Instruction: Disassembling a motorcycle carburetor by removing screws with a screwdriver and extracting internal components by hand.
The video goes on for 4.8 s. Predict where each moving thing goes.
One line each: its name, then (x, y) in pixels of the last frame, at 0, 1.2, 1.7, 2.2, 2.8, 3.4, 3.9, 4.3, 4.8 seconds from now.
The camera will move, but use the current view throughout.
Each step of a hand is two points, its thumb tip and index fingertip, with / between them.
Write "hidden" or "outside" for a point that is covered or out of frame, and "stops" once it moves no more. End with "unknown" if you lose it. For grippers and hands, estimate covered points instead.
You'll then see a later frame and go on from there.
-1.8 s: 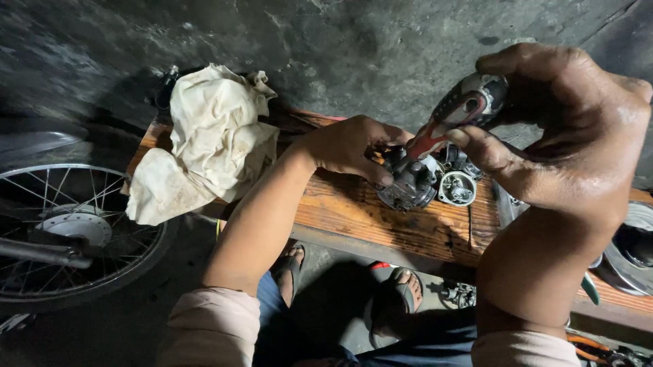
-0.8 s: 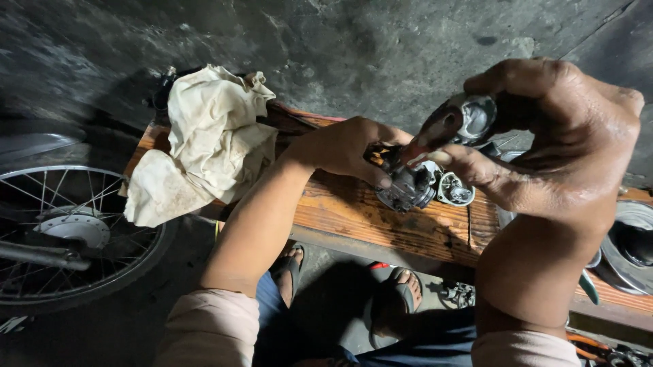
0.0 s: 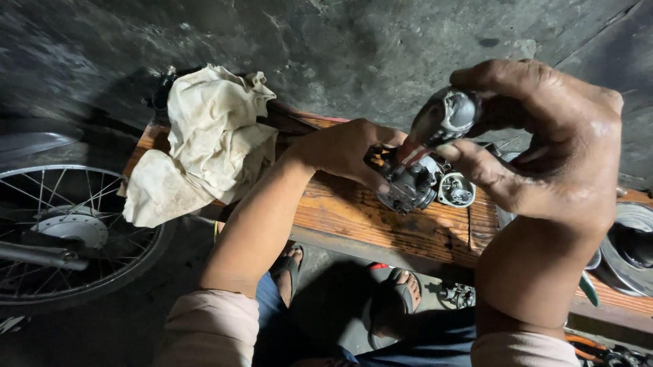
screwdriver with stars-and-stripes handle: (434, 125) (440, 139) (446, 116) (439, 114) (447, 121) (450, 122) (454, 112) (454, 109) (449, 122)
left hand: (384, 193)/(408, 139) (397, 193)/(411, 167) (393, 190)/(425, 153) (405, 156)/(428, 150) (415, 157)/(442, 145) (414, 157)/(437, 146) (406, 147)/(435, 131) (421, 167)/(420, 135) (417, 168)/(421, 148)
right hand: (439, 144)/(464, 81) (459, 120)/(417, 105) (464, 126)/(473, 48) (460, 123)/(451, 65) (467, 129)/(459, 65) (448, 139)/(463, 68) (442, 114)/(462, 51) (435, 119)/(461, 62) (439, 142)/(451, 69)

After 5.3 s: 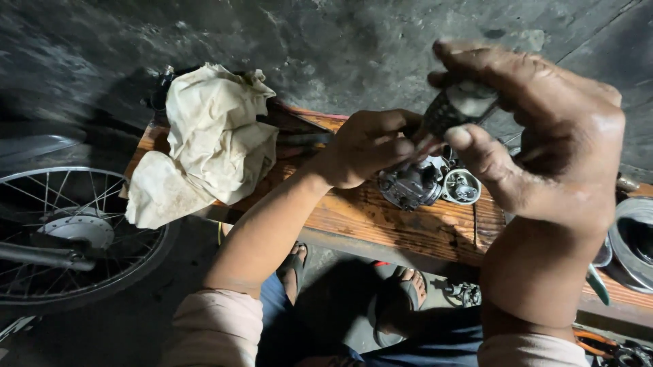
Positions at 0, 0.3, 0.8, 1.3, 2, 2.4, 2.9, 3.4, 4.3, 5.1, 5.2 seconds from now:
screwdriver with stars-and-stripes handle: (449, 117) (445, 106) (450, 106) (445, 104) (452, 96) (447, 100) (450, 97) (443, 97) (450, 100) (455, 102) (456, 99)
left hand: (411, 150)/(434, 144) (414, 161)/(430, 111) (420, 164)/(415, 139) (422, 166)/(411, 134) (415, 142)/(444, 120) (416, 149)/(428, 132) (415, 145)/(431, 118) (419, 153)/(424, 132) (418, 158)/(415, 144) (424, 166)/(414, 130) (412, 152)/(430, 115)
right hand: (448, 132)/(450, 62) (449, 111)/(467, 40) (458, 115)/(478, 44) (444, 112)/(460, 42) (483, 91)/outside (474, 102)/(489, 13) (492, 94)/(491, 11) (462, 110)/(478, 13) (479, 111)/(470, 45) (462, 126)/(466, 31) (481, 107)/(495, 9)

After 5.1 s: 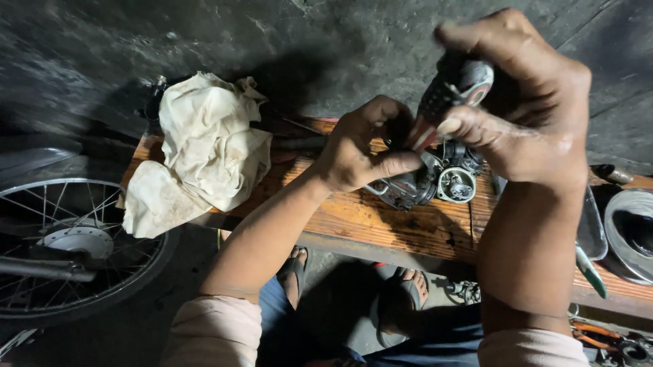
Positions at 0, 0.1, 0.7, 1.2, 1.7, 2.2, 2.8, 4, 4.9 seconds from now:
screwdriver with stars-and-stripes handle: (443, 100) (443, 97) (438, 102) (442, 104) (447, 111) (476, 94) (508, 92) (560, 55) (575, 71)
dark metal float bowl cover: (410, 181) (410, 181) (410, 181) (410, 181) (410, 181) (410, 181) (410, 181) hidden (428, 173)
left hand: (416, 164)/(405, 129) (403, 150)/(420, 113) (401, 168)/(399, 133) (384, 179)/(386, 170) (391, 182)/(384, 173) (388, 182)/(391, 164) (391, 182)/(390, 170) (443, 177)/(431, 191) (417, 183)/(446, 142)
right hand: (449, 123)/(449, 31) (466, 104)/(475, 8) (464, 108)/(466, 21) (465, 106)/(467, 42) (477, 121)/(477, 66) (513, 101)/(546, 38) (548, 94)/(587, 23) (613, 48)/(556, 55) (625, 55)/(524, 82)

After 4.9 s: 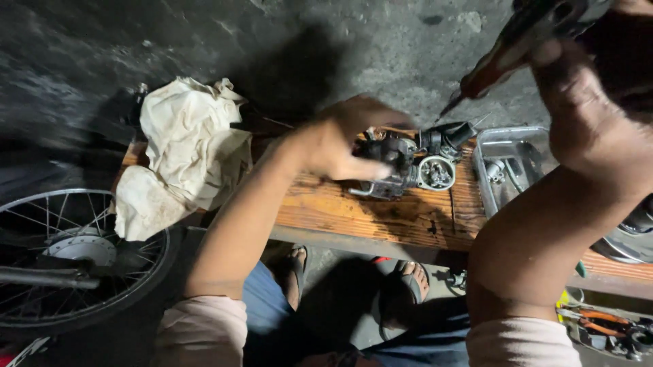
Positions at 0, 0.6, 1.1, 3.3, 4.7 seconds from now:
screwdriver with stars-and-stripes handle: (510, 51) (456, 80) (488, 76) hidden (506, 94)
dark metal float bowl cover: (389, 161) (387, 161) (383, 161) hidden (492, 156)
left hand: (390, 174)/(416, 132) (387, 194)/(396, 140) (388, 187)/(400, 138) (529, 190)/(542, 161) (363, 180)/(378, 146)
right hand: (548, 31)/(470, 66) (482, 61)/outside (519, 61)/(537, 9) unknown

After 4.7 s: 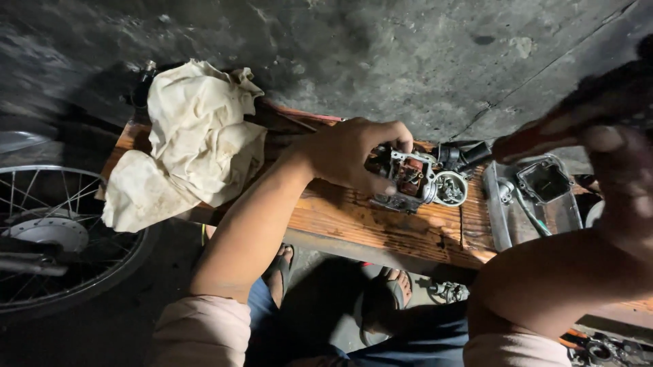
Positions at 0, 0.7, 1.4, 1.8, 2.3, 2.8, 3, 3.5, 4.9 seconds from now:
screwdriver with stars-and-stripes handle: (566, 122) (461, 96) (452, 104) (452, 124) (436, 139) (468, 97) (458, 96) (433, 108) (458, 100)
left hand: (391, 189)/(406, 155) (400, 207)/(426, 149) (402, 211)/(413, 142) (403, 206)/(423, 144) (402, 205)/(423, 163) (402, 207)/(423, 157) (404, 210)/(427, 149) (405, 211)/(420, 174) (404, 204)/(418, 143)
right hand: (598, 121)/(546, 128) (457, 99)/(503, 41) (442, 111)/(487, 58) (430, 141)/(484, 84) (415, 151)/(454, 102) (439, 79)/(522, 39) (426, 81)/(500, 41) (451, 84)/(488, 54) (505, 94)/(488, 45)

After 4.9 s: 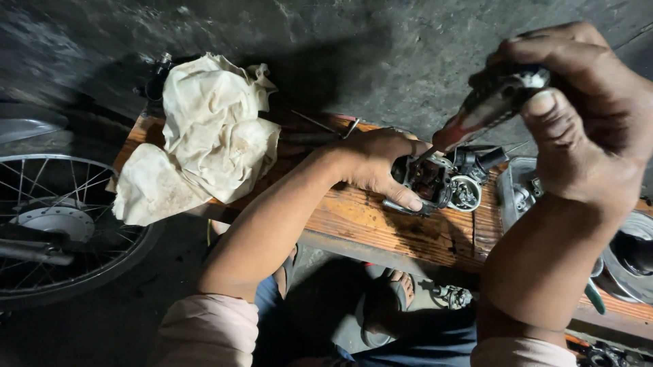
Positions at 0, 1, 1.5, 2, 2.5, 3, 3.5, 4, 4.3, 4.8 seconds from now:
screwdriver with stars-and-stripes handle: (485, 106) (475, 101) (486, 100) (494, 100) (480, 104) (499, 104) (496, 101) stops
left hand: (417, 208)/(431, 146) (453, 165)/(445, 113) (453, 164)/(447, 130) (450, 159)/(455, 118) (454, 164)/(439, 121) (454, 163)/(448, 125) (455, 164)/(447, 129) (452, 163)/(448, 127) (441, 146)/(466, 124) (444, 148)/(458, 135)
right hand: (537, 102)/(520, 51) (492, 110)/(530, 34) (498, 104)/(521, 49) (494, 102)/(527, 43) (500, 100)/(516, 50) (486, 105)/(528, 59) (482, 105)/(513, 53) (488, 116)/(510, 50) (510, 112)/(545, 21) (508, 115)/(540, 26)

